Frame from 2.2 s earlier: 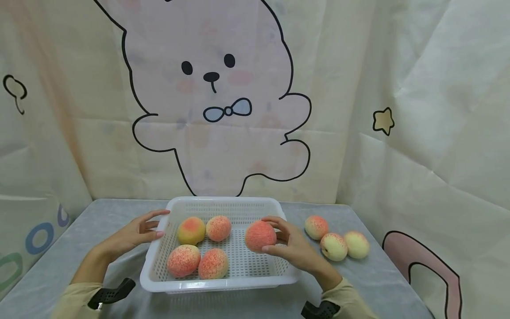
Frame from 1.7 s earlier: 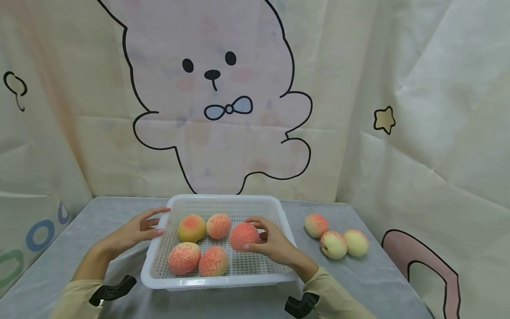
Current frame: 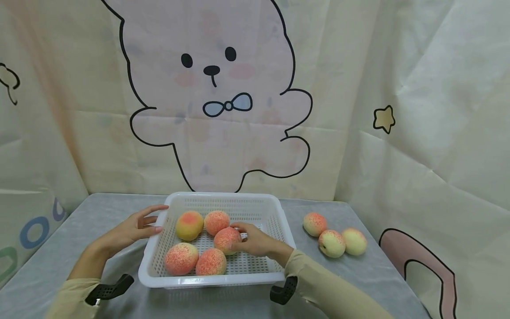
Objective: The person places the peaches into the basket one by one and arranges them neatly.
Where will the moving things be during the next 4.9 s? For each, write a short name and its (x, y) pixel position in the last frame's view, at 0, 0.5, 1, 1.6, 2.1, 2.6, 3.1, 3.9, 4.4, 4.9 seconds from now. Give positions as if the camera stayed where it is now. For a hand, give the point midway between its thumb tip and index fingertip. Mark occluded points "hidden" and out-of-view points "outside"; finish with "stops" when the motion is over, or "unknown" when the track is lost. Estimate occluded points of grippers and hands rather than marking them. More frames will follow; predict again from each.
right hand: (231, 238) (230, 237) (233, 236) (248, 222) (274, 208) (313, 210) (343, 217) (359, 227) (360, 233) (358, 233)

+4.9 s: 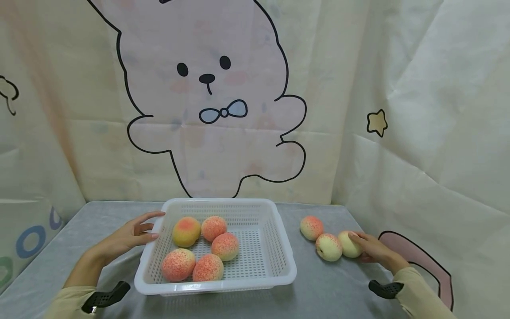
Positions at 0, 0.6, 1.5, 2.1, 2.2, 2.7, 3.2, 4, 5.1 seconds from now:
pink and pale yellow peach: (350, 245) (352, 230) (327, 216) (312, 218) (308, 219) (294, 226) (279, 232) (260, 242) (243, 249)
right hand: (355, 236) (358, 224) (328, 212) (313, 216) (310, 217) (295, 225) (281, 231) (260, 242) (243, 250)

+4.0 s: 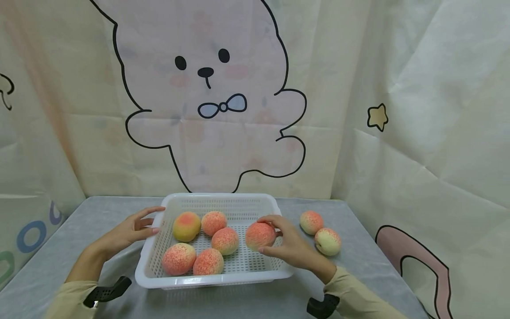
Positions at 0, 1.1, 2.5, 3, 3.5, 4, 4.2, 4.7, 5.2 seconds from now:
pink and pale yellow peach: (261, 237) (244, 245) (240, 260) stops
right hand: (260, 237) (243, 245) (240, 261) (240, 262) (239, 260) (240, 261) (240, 261) (239, 260) (244, 247)

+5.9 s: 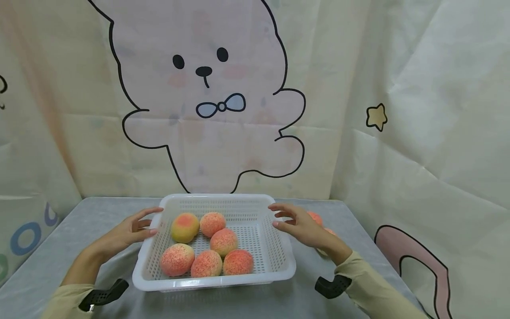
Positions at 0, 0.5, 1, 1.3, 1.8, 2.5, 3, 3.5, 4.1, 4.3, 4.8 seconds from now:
pink and pale yellow peach: (327, 242) (327, 242) (327, 242) (327, 242) (327, 242) (324, 243) (321, 247) (316, 249) (312, 239) (310, 235) (301, 225)
right hand: (274, 217) (299, 207) (316, 208) (328, 219) (335, 228) (331, 234) (322, 241) (313, 244) (311, 234) (308, 232) (299, 223)

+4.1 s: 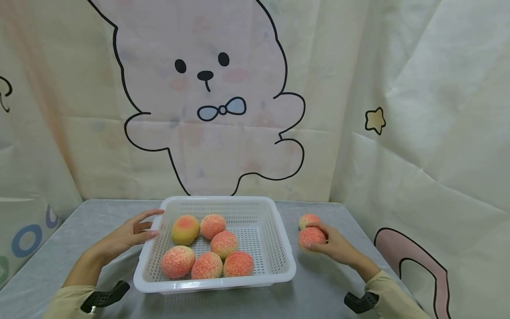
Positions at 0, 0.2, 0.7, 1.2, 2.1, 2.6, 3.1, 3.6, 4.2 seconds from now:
pink and pale yellow peach: (312, 240) (310, 237) (301, 226) (291, 221) (273, 211) (261, 205) (254, 200) (244, 205) (243, 220)
right hand: (311, 237) (307, 234) (299, 225) (289, 219) (270, 209) (259, 202) (252, 197) (242, 203) (240, 217)

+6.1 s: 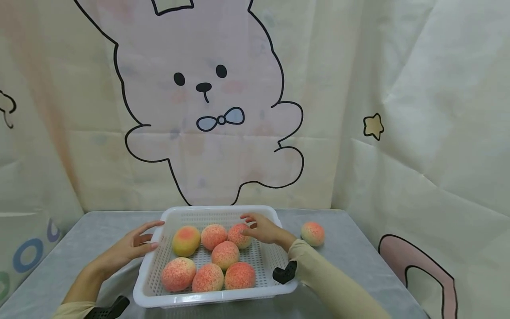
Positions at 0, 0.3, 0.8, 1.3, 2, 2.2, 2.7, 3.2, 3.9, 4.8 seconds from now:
pink and pale yellow peach: (312, 234) (312, 234) (312, 234) (312, 234) (312, 234) (312, 234) (311, 234) (311, 235) (310, 226) (257, 228)
right hand: (243, 226) (249, 220) (266, 209) (284, 208) (302, 215) (308, 216) (315, 224) (313, 227) (311, 221) (258, 223)

